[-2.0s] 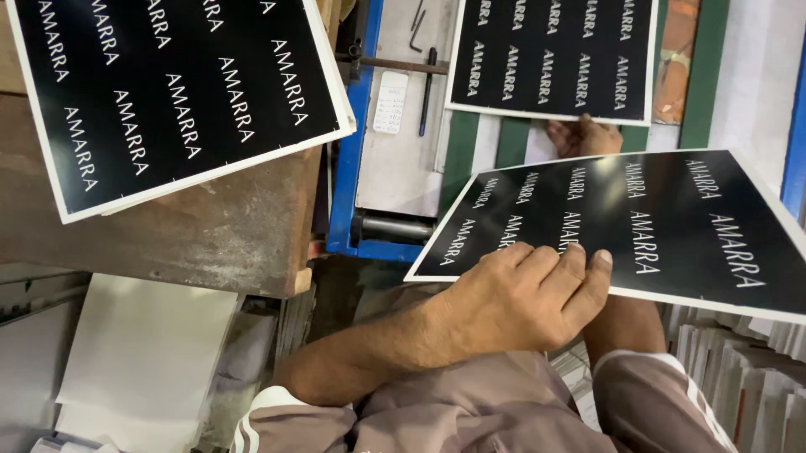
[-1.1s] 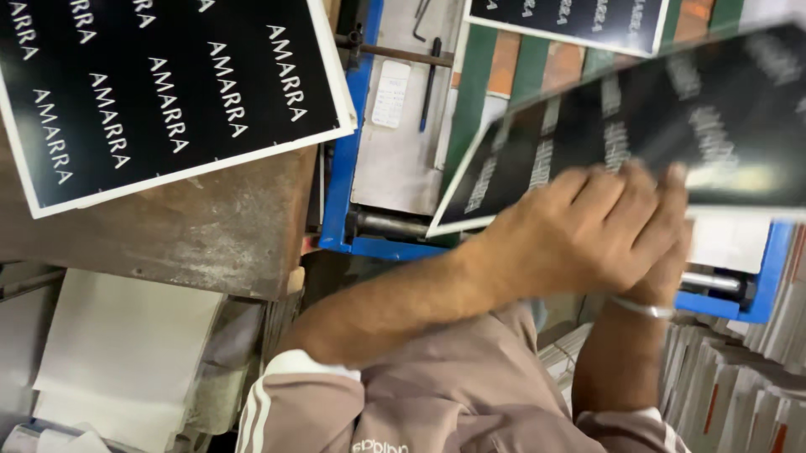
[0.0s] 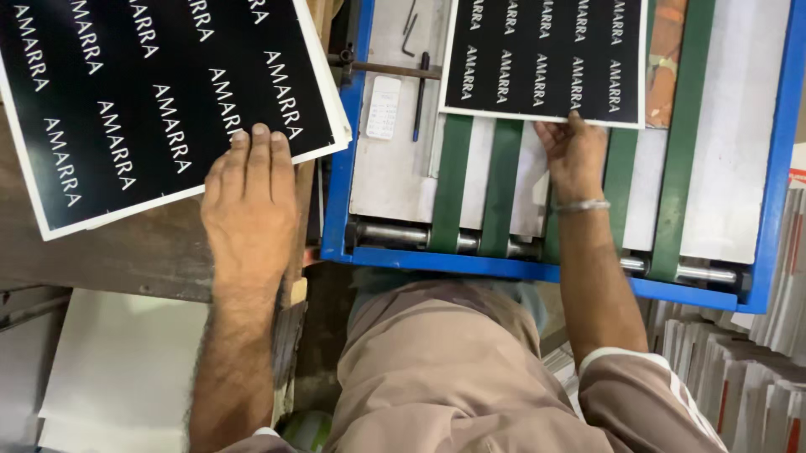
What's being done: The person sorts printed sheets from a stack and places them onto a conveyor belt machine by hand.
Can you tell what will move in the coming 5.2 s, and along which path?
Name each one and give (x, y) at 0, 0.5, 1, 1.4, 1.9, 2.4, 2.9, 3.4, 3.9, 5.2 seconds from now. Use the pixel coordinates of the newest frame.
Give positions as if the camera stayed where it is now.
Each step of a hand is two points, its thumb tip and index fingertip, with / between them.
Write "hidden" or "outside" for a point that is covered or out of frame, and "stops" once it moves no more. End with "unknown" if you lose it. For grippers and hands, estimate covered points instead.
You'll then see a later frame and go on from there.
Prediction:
black AMARRA printed sheet: (545, 50) (547, 26) (547, 26) (547, 26) hidden hidden hidden hidden hidden hidden
black AMARRA printed sheet: (157, 82) (136, 88) (433, 69) (541, 128) (544, 63) (551, 34) (551, 34) (551, 34) hidden hidden
black AMARRA printed sheet: hidden hidden (156, 81) (156, 81) (181, 98) (183, 91) (195, 97) (433, 75) (540, 76) hidden
black AMARRA printed sheet: hidden hidden hidden hidden hidden hidden hidden (174, 92) (180, 89) (546, 85)
left hand: (281, 166)/(276, 138) (278, 179)/(272, 151) (427, 223)/(417, 181) (276, 162)/(263, 128) (273, 176)/(276, 151) (283, 192)/(278, 151) (270, 194)/(265, 152) (411, 212)/(398, 164) (293, 187)/(278, 152) (304, 147)/(292, 102)
right hand: (576, 111)/(567, 103) (565, 125)/(544, 129) (540, 163)/(535, 161) (600, 204)/(597, 207) (597, 133)/(591, 131) (600, 125)/(583, 127) (543, 116)/(538, 100) (531, 166)/(523, 161) (592, 153)/(583, 150) (608, 166)/(608, 169)

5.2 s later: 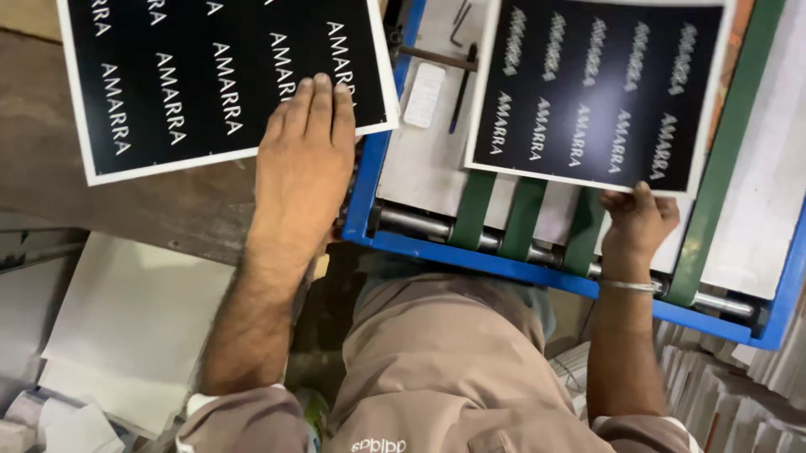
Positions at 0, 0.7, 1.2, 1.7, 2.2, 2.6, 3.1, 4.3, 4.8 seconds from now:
black AMARRA printed sheet: (589, 91) (581, 81) (592, 60) (592, 60) (592, 60) hidden hidden hidden hidden
black AMARRA printed sheet: (224, 57) (229, 54) (222, 52) (484, 94) (577, 130) (589, 87) (617, 36) (617, 36) hidden
black AMARRA printed sheet: hidden hidden hidden (217, 46) (217, 46) (229, 47) (214, 49) (567, 118) (578, 81)
left hand: (343, 129)/(338, 82) (335, 135)/(343, 116) (300, 129)/(295, 87) (441, 191)/(421, 135) (332, 131)/(344, 109) (340, 135)/(349, 114) (303, 138)/(298, 98) (339, 126)/(344, 105) (332, 127)/(338, 106)
right hand: (642, 181)/(641, 183) (626, 157)/(616, 161) (612, 164)/(601, 158) (588, 175)/(583, 171) (615, 226)/(612, 225) (621, 172)/(613, 173) (581, 178)/(572, 168) (606, 202)/(599, 201) (617, 161)/(596, 162)

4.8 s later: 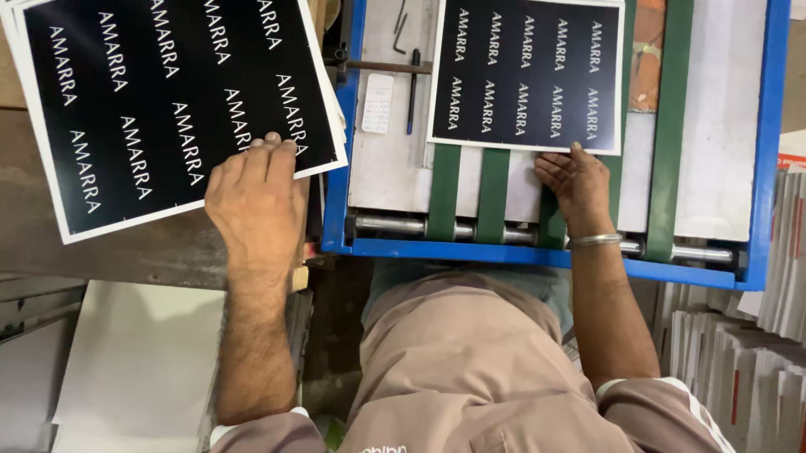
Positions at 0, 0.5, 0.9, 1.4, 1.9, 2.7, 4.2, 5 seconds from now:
black AMARRA printed sheet: (526, 76) (527, 0) (527, 0) (527, 0) (527, 0) (527, 0) (527, 0) hidden
black AMARRA printed sheet: (174, 88) (181, 89) (428, 84) (517, 125) (525, 61) outside stops
black AMARRA printed sheet: hidden hidden (139, 96) (169, 77) (173, 60) (160, 39) (292, 16) (570, 0)
left hand: (286, 160)/(287, 140) (285, 159)/(287, 118) (394, 177)/(374, 133) (270, 142)/(272, 112) (277, 163)/(273, 123) (248, 129)/(238, 87) (394, 116)/(375, 78) (288, 134)/(270, 108)
right hand: (577, 145)/(559, 149) (498, 177)/(482, 166) (540, 153)/(532, 150) (577, 201)/(573, 203) (579, 144)/(570, 148) (701, 50)/(694, 55) (538, 95)/(511, 76) (633, 88)/(635, 88)

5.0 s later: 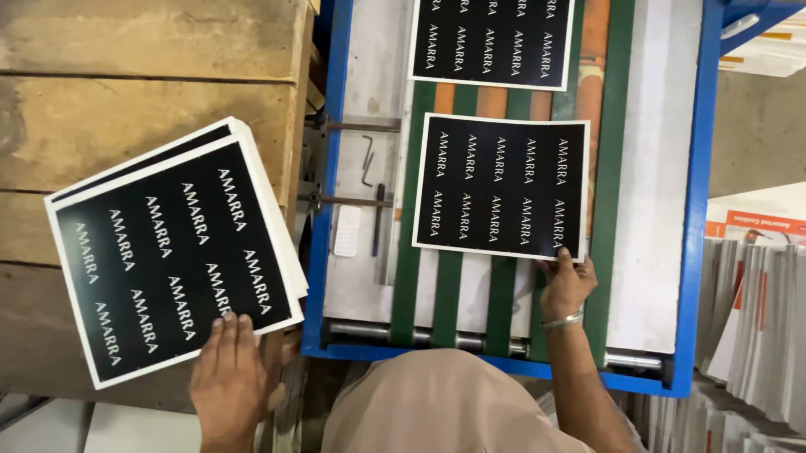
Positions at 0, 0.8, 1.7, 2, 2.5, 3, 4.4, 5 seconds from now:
black AMARRA printed sheet: (501, 186) (490, 110) (496, 118) hidden hidden hidden hidden hidden
black AMARRA printed sheet: (173, 260) (165, 282) (500, 207) (495, 176) (445, 242) (445, 242) hidden hidden
black AMARRA printed sheet: hidden hidden (176, 293) (186, 310) (209, 314) (496, 223) (446, 256) (446, 256)
black AMARRA printed sheet: hidden hidden hidden hidden (85, 332) (85, 332) (273, 303) (481, 235)
left hand: (258, 336)/(245, 317) (256, 343)/(251, 329) (272, 331)/(270, 305) (281, 344)/(284, 322) (320, 342)/(318, 310) (285, 325)/(277, 294) (365, 331)/(364, 296) (274, 322)/(270, 306)
right hand: (563, 247)/(565, 247) (554, 171)/(544, 177) (554, 247)/(553, 244) (548, 213)/(542, 208) (451, 306)/(443, 287) (558, 280)/(556, 280) (414, 323)/(404, 309) (555, 285)/(557, 288)

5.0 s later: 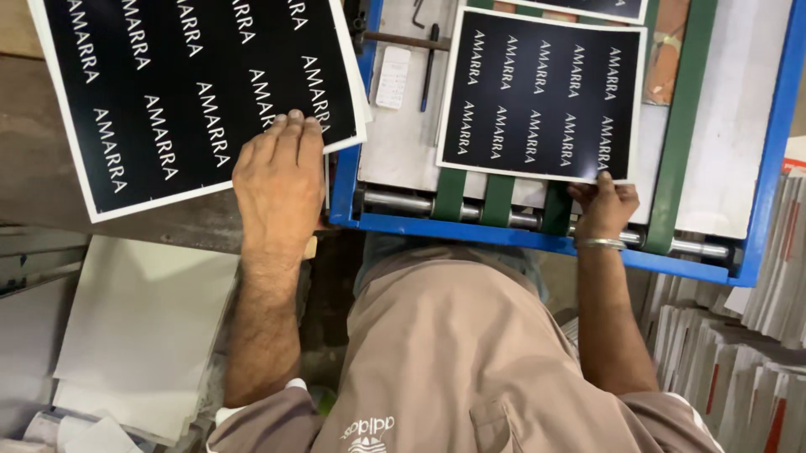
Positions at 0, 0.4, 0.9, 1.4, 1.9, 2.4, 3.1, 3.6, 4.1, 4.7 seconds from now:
black AMARRA printed sheet: (542, 96) (548, 65) (551, 45) (561, 33) hidden hidden hidden hidden hidden hidden
black AMARRA printed sheet: (199, 78) (212, 78) (207, 81) (315, 85) (574, 77) (546, 67) (619, 26) (619, 26) (619, 26) hidden
black AMARRA printed sheet: hidden hidden hidden (116, 93) (116, 93) (205, 67) (225, 68) (507, 69) (551, 95) (575, 44)
left hand: (311, 141)/(309, 114) (306, 148)/(302, 115) (304, 153)/(304, 118) (411, 155)/(410, 104) (313, 116)/(316, 77) (324, 143)/(315, 108) (350, 135)/(345, 102) (377, 169)/(349, 112) (316, 142)/(300, 108) (308, 134)/(293, 112)
right hand: (607, 170)/(608, 175) (608, 135)/(600, 137) (601, 113)/(592, 116) (493, 163)/(480, 153) (624, 149)/(624, 154) (600, 138)/(593, 142) (521, 158)/(509, 140) (598, 150)/(602, 134) (614, 180)/(624, 164) (609, 151)/(648, 139)

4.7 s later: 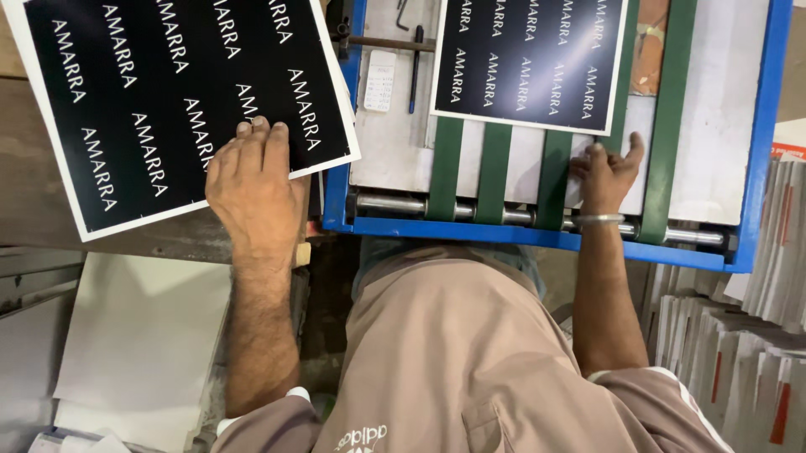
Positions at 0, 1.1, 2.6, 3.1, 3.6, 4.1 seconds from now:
black AMARRA printed sheet: (186, 88) (360, 81) (531, 32) (533, 13) (533, 13) hidden
black AMARRA printed sheet: hidden (130, 100) (176, 74) (263, 81) (541, 90) (533, 56)
black AMARRA printed sheet: hidden hidden hidden (80, 108) (80, 108) (182, 78)
left hand: (293, 147)/(278, 127) (441, 178)/(427, 121) (276, 155)/(261, 114) (368, 165)/(357, 118) (300, 148)/(293, 109) (298, 148)/(300, 127)
right hand: (595, 147)/(632, 133) (494, 136)/(489, 136) (520, 113)/(534, 93) (484, 164)/(474, 139) (591, 156)/(588, 158) (583, 120)/(574, 121)

